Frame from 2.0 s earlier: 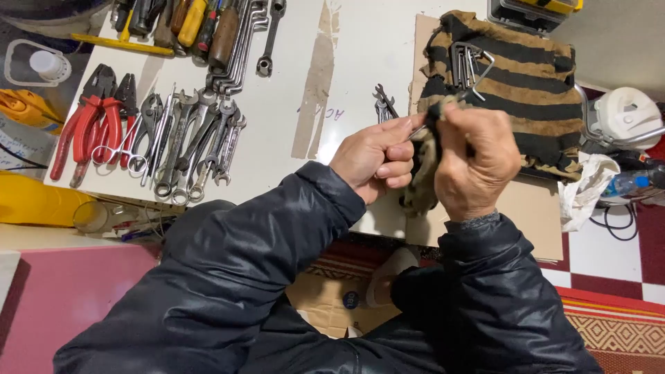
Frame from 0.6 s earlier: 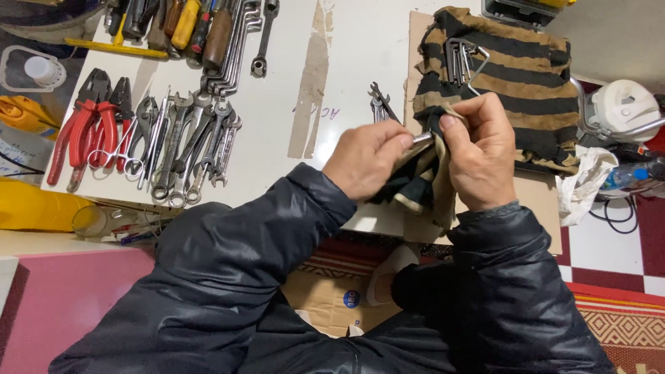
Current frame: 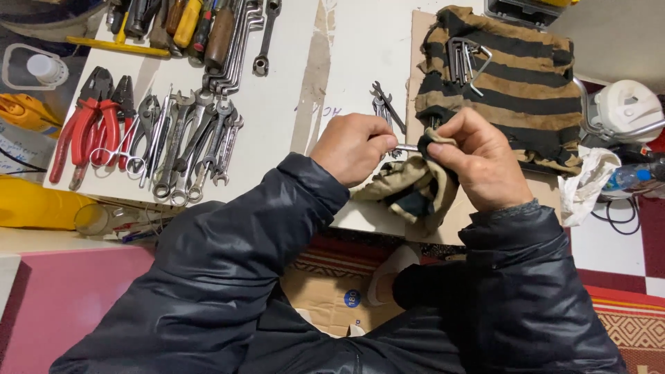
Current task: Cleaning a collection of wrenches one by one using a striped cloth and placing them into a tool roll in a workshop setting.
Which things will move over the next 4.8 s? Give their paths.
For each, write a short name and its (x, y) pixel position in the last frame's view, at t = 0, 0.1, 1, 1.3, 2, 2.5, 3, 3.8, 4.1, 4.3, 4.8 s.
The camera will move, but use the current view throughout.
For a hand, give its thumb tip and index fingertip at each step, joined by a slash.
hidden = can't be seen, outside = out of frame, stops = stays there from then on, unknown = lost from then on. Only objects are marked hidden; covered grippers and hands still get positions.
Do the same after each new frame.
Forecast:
small silver wrench: (409, 148) (412, 145) (432, 113) (429, 127) (430, 112) (430, 129) (436, 119) (438, 112) (435, 129) (437, 114) (434, 133)
tan and black striped rag: (420, 183) (421, 181) (413, 142) (420, 137) (413, 154) (425, 146) (423, 152) (416, 160) (429, 152) (414, 165) (428, 142)
left hand: (391, 137)/(396, 139) (394, 140)/(397, 142) (407, 142)/(413, 144) (411, 145)/(420, 146) (403, 141)/(407, 141) (412, 149)/(414, 150) (413, 143)/(415, 146) (408, 137)/(410, 141) (414, 151)/(414, 152) (411, 144)/(406, 143) (426, 151)/(418, 146)
right hand: (426, 146)/(436, 133) (433, 138)/(443, 128) (428, 123)/(447, 117) (451, 107)/(473, 104) (424, 124)/(422, 132) (455, 109)/(446, 115) (447, 112)/(438, 122) (435, 117)/(426, 122) (459, 106)/(444, 112) (425, 122)/(421, 127) (468, 102)/(454, 113)

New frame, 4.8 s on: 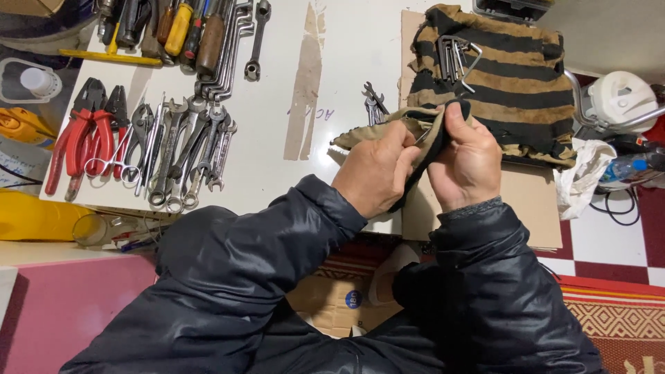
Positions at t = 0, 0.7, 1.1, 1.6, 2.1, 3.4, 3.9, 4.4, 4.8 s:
small silver wrench: (426, 132) (429, 128) (434, 114) (427, 129) (435, 113) (430, 114) (421, 133) (426, 125) (422, 118)
tan and black striped rag: (421, 141) (424, 147) (414, 159) (425, 147) (415, 161) (407, 167) (417, 156) (418, 156) (408, 165)
left hand: (418, 150)/(410, 146) (409, 145)/(410, 147) (401, 142)/(403, 142) (407, 147)/(409, 151) (406, 136)/(409, 143) (403, 142)/(397, 144) (405, 148)/(400, 151) (403, 146)/(405, 150) (398, 145)/(400, 150)
right hand: (459, 101)/(445, 112) (455, 99)/(442, 108) (420, 124)/(413, 131) (453, 104)/(440, 113) (441, 113)/(427, 119) (417, 123)/(417, 136) (439, 109)/(429, 118) (437, 111)/(426, 116) (408, 126)/(401, 130)

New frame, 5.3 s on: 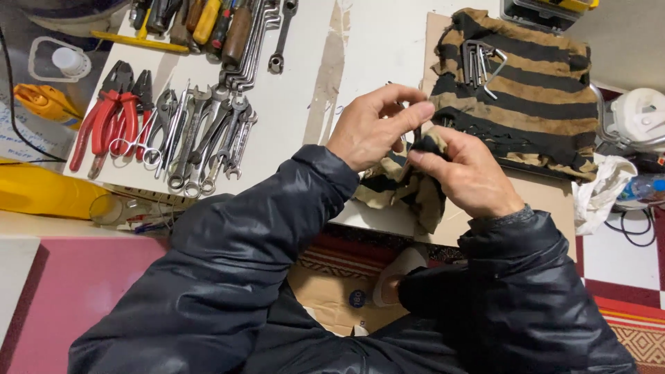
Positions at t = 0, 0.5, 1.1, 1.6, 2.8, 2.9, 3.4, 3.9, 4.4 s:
small silver wrench: (407, 148) (403, 123) (421, 122) (446, 138) (438, 124) (442, 125) (439, 125) (437, 119) (447, 120)
tan and black striped rag: (412, 182) (442, 139) (427, 164) (481, 114) (433, 109) (438, 113) (435, 116) (457, 96) (442, 116)
left hand: (432, 108)/(426, 101) (399, 94)/(398, 97) (408, 115)/(408, 121) (411, 151)/(412, 157) (416, 138)/(418, 149) (418, 141)/(418, 153) (409, 139)/(413, 156) (416, 133)/(419, 127) (418, 138)/(420, 136)
right hand: (409, 155)/(417, 160) (501, 106)/(474, 95) (442, 132)/(442, 121) (546, 96)/(535, 87) (469, 83)/(474, 86) (486, 83)/(486, 86) (460, 96)/(474, 107) (462, 85)/(471, 71) (502, 92)/(492, 88)

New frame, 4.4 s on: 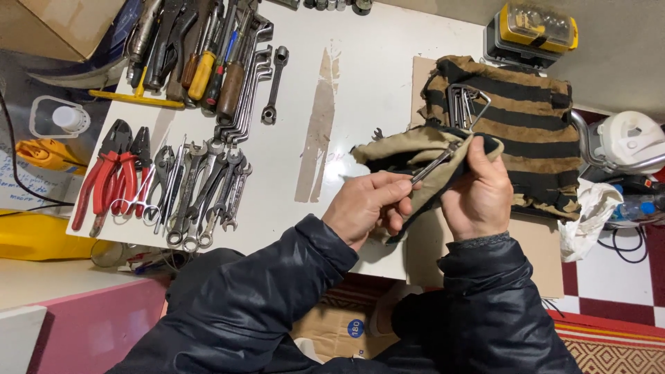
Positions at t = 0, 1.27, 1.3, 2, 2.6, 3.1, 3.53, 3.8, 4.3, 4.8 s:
small silver wrench: (432, 166) (407, 176) (408, 175) (408, 167) (417, 165) (425, 153) (435, 155) (435, 153) (414, 141) (420, 150)
tan and black striped rag: (428, 161) (423, 201) (423, 201) (422, 167) (446, 162) (408, 168) (436, 162) (421, 173) (406, 166) (399, 169)
left hand: (405, 185)/(408, 179) (386, 176)/(391, 183) (387, 176)/(392, 184) (394, 176)/(401, 179) (398, 188)/(410, 191) (404, 180)/(405, 177) (404, 177)/(409, 178) (404, 172)/(406, 177) (388, 163)/(394, 167) (395, 169)/(399, 172)
right hand: (482, 140)/(473, 136) (422, 170)/(428, 159) (423, 168)/(429, 159) (431, 163)/(434, 147) (484, 139)/(495, 138) (416, 166)/(426, 152) (468, 144)/(466, 141) (426, 162)/(441, 153) (426, 163)/(407, 163) (412, 170)/(412, 164)

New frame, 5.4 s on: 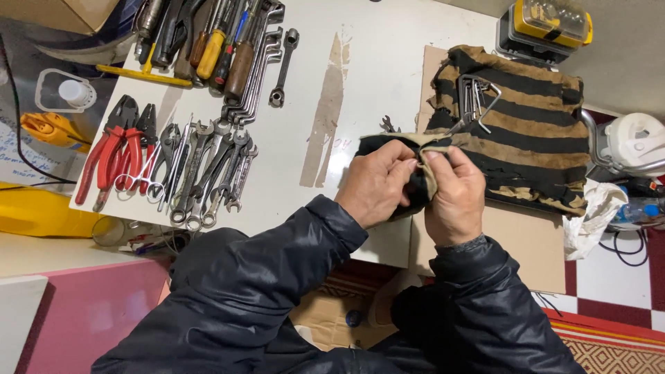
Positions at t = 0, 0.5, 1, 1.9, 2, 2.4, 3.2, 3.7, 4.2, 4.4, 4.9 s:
small silver wrench: (436, 143) (437, 149) (436, 140) (449, 143) (449, 142) (444, 142) (444, 143) (440, 156) (444, 145) stops
tan and black striped rag: (415, 168) (423, 166) (417, 167) (417, 174) (421, 169) (416, 174) (417, 174) (439, 149) (416, 169) (420, 162) (417, 169)
left hand: (413, 164)/(415, 167) (412, 168)/(414, 174) (407, 164)/(408, 167) (407, 160)/(412, 166) (409, 160)/(414, 167) (403, 159)/(410, 167) (406, 159)/(410, 170) (411, 160)/(413, 171) (408, 151)/(414, 172) (417, 153)/(420, 175) (410, 156)/(416, 178)
right hand: (433, 155)/(431, 150) (444, 145)/(439, 140) (426, 154)/(426, 151) (426, 161)/(429, 155) (438, 152)/(438, 144) (423, 162)/(426, 154) (429, 159)/(429, 151) (472, 141)/(468, 132) (424, 160)/(425, 149) (440, 155)/(440, 145) (432, 158)/(431, 150)

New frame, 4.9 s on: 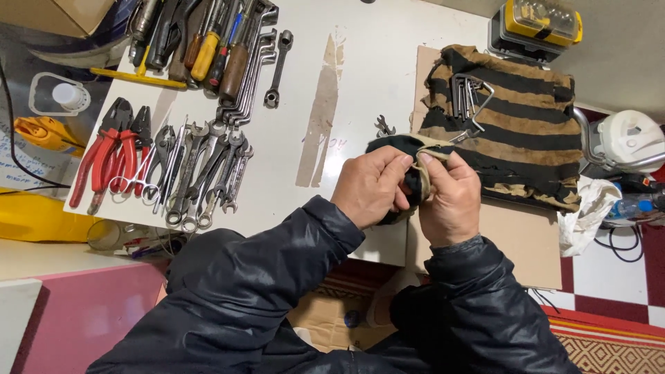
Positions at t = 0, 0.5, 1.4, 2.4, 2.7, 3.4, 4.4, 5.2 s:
small silver wrench: (444, 145) (433, 153) (442, 148) (433, 154) (446, 149) (443, 146) (442, 151) (440, 161)
tan and black striped rag: (412, 169) (429, 159) (412, 173) (431, 159) (412, 175) (411, 171) (417, 167) (447, 146)
left hand: (405, 157)/(411, 178) (405, 157)/(415, 176) (404, 157)/(411, 175) (407, 159)/(415, 177) (406, 156)/(412, 179) (402, 158)/(412, 173) (408, 164)/(405, 178) (413, 169)/(421, 175)
right hand: (427, 158)/(426, 151) (463, 139)/(458, 134) (425, 160)/(424, 155) (470, 141)/(465, 138) (427, 157)/(425, 153) (426, 159)/(426, 153) (429, 150)/(428, 150) (483, 137)/(483, 129)

